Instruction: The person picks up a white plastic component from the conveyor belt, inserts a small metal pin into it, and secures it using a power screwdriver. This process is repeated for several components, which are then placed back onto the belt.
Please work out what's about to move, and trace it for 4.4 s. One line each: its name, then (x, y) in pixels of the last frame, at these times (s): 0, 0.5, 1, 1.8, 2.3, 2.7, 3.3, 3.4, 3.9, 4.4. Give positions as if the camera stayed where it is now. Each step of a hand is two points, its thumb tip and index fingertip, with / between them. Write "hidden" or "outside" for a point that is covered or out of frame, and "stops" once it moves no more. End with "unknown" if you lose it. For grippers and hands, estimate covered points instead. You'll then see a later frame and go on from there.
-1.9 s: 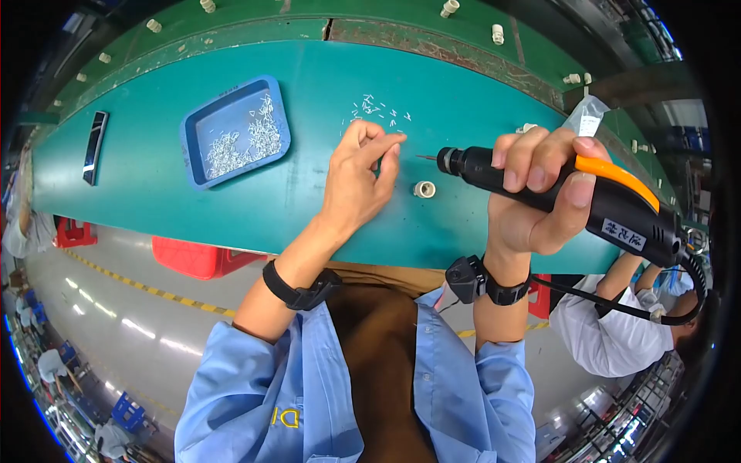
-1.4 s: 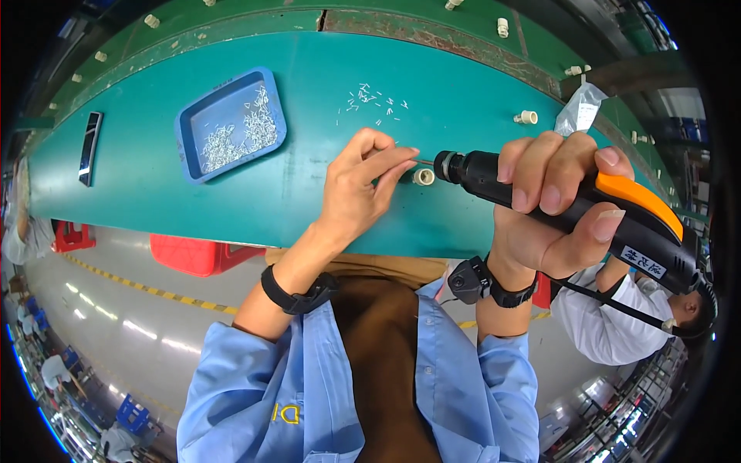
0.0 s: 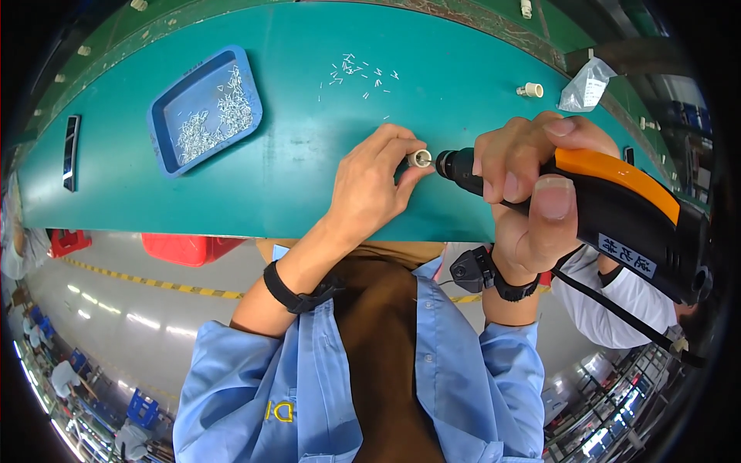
black and orange power screwdriver: (585, 206) (586, 200) (663, 309) (649, 247) (653, 267) (646, 270) (567, 86) (554, 76) (579, 90) (604, 152)
white plastic socket component: (419, 158) (419, 156) (482, 140) (537, 12) stops
white plastic socket component: hidden hidden outside outside outside (419, 126) (409, 141) (410, 141) stops
small metal pin: hidden hidden hidden hidden hidden hidden hidden hidden (423, 60) (411, 109)
right hand: (547, 184)/(551, 109) (493, 158)/(523, 116) unknown

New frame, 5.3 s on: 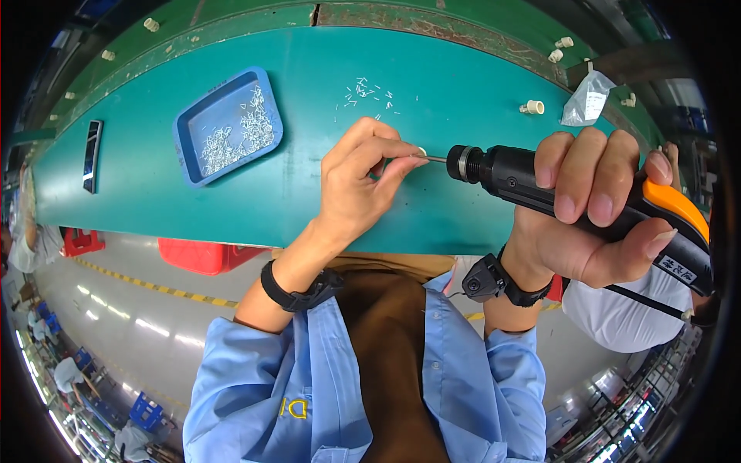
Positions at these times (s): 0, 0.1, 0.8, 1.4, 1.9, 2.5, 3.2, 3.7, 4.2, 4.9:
black and orange power screwdriver: (585, 203) (584, 204) (595, 222) (564, 175) (556, 157) (536, 132) (586, 179) (571, 207) (555, 204) (545, 211)
small metal pin: (425, 157) (425, 158) (423, 163) hidden hidden hidden (451, 154) (450, 171) (428, 169) (428, 174)
left hand: (415, 159)/(414, 150) (416, 161)/(416, 152) (405, 170)/(405, 160) (419, 169)/(407, 172) (417, 170)/(405, 172) (418, 169)/(406, 171) (422, 174)/(410, 173) (420, 176)/(406, 178) (422, 189)/(413, 180) (434, 203)/(428, 186)
right hand: (663, 274)/(662, 172) (664, 274)/(664, 173) (679, 308)/(696, 209) (585, 184)/(553, 94) (547, 150)/(536, 89) (480, 106)/(489, 66) (671, 240)/(658, 139) (649, 283)/(645, 190) (617, 297)/(630, 183) (612, 303)/(617, 196)

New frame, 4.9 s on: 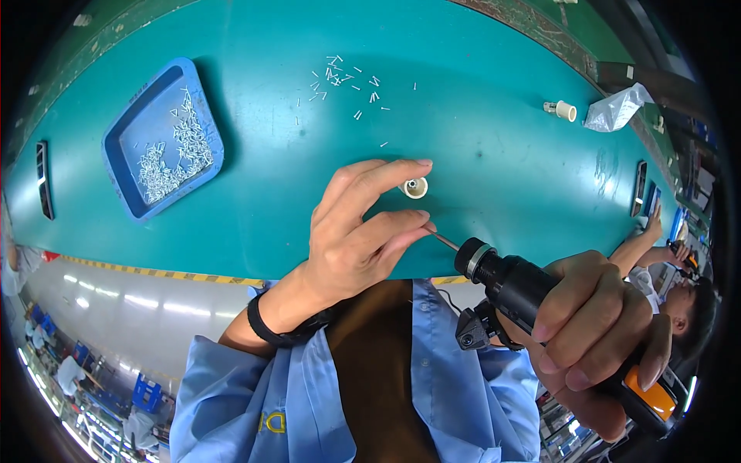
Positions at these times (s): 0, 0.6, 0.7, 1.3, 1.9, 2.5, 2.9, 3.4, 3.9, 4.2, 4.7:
black and orange power screwdriver: (567, 324) (595, 327) (591, 319) (569, 310) (562, 316) (603, 341) (576, 420) (582, 383) (574, 386) (578, 374) (578, 373)
small metal pin: (427, 228) (440, 207) (438, 209) (395, 210) hidden hidden hidden hidden hidden hidden hidden
left hand: (427, 229)/(422, 214) (427, 191)/(420, 157) (427, 195)/(424, 169) (413, 194)/(426, 171) (427, 197)/(426, 176) (431, 192)/(428, 171) (424, 191)/(421, 168) (420, 189)/(416, 166) stops
right hand: (586, 446)/(642, 376) (613, 460)/(678, 386) unknown

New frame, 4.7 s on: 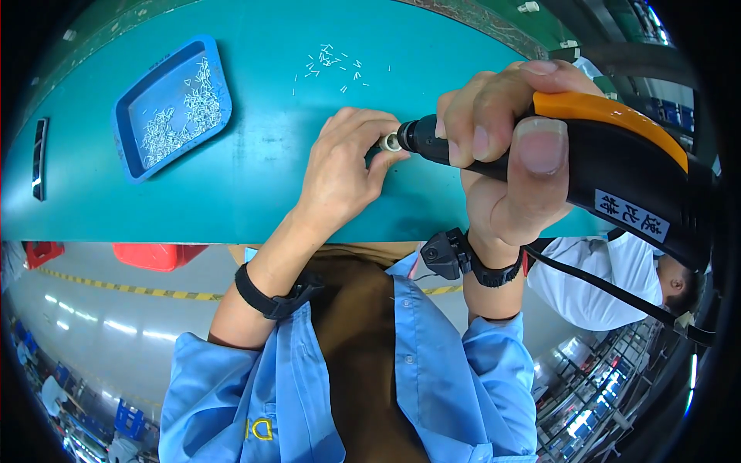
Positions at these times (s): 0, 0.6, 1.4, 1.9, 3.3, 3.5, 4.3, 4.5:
black and orange power screwdriver: (562, 160) (549, 111) (493, 41) (565, 127) (572, 121) (564, 143) (584, 210) (572, 198)
right hand: (509, 129)/(507, 47) (462, 77)/(469, 25) (351, 37)/(367, 20) (645, 234)/(502, 2) (451, 74)/(469, 45) (503, 101)/(508, 61) (622, 317)/(645, 171) (605, 283)/(597, 123)

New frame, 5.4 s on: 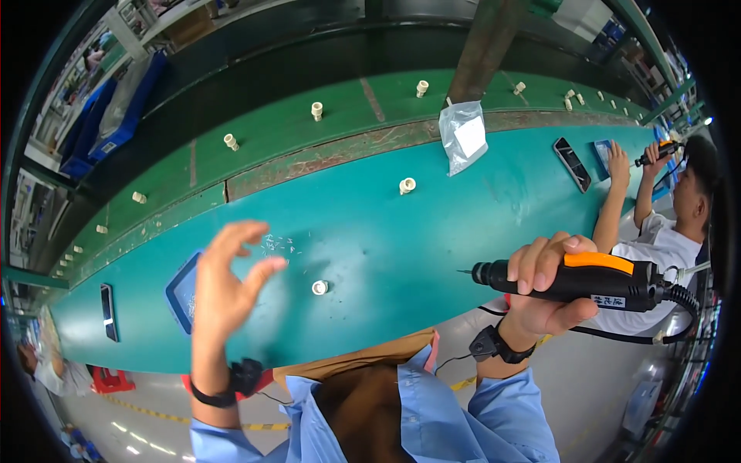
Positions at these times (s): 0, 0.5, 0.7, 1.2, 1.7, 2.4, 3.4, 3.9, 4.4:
black and orange power screwdriver: (573, 280) (616, 267) (624, 266) (623, 253) (616, 264) (614, 263) (595, 275) (588, 304) (575, 303)
white plastic socket component: (230, 141) (230, 141) (230, 141) (230, 141) (230, 141) (230, 141) (335, 121) (374, 177) (372, 180)
left hand: (281, 264)/(265, 231) (397, 89)/(387, 79) (427, 81)/(421, 73) (433, 88)/(433, 85) (398, 162)/(408, 158) (355, 141)/(344, 121) (330, 129)/(326, 116) (369, 187)/(372, 168) (368, 191)/(377, 162)
right hand: (593, 325)/(569, 240) (645, 323)/(640, 241) (649, 308)/(644, 245) (647, 295)/(640, 235) (636, 320)/(633, 239) (638, 300)/(627, 228) (624, 326)/(611, 234) (615, 353)/(603, 255) (599, 354)/(578, 258)

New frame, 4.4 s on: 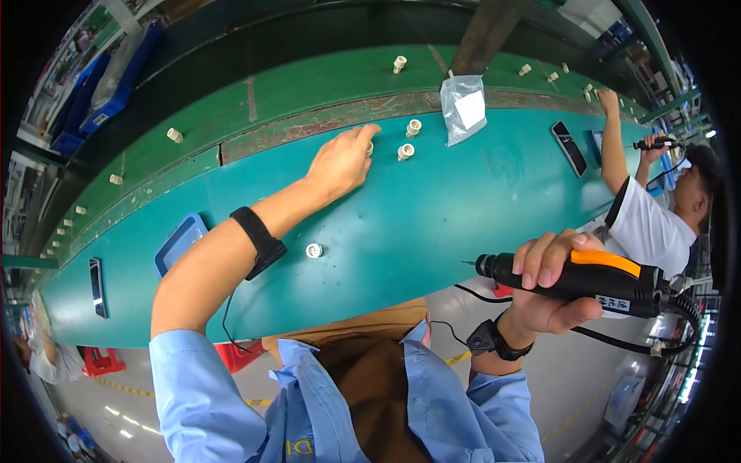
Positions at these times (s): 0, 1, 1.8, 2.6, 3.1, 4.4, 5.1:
black and orange power screwdriver: (573, 278) (428, 287) (354, 249) (360, 252) (353, 250) (347, 237) (292, 240)
left hand: (365, 159)/(376, 131) (321, 279)/(298, 243) (333, 257)/(324, 241) stops
right hand: (595, 332)/(577, 234) (516, 357)/(438, 188) (444, 335)/(320, 196) (450, 333)/(324, 204) (441, 323)/(322, 199) (445, 292)/(302, 157) (295, 254)/(277, 188)

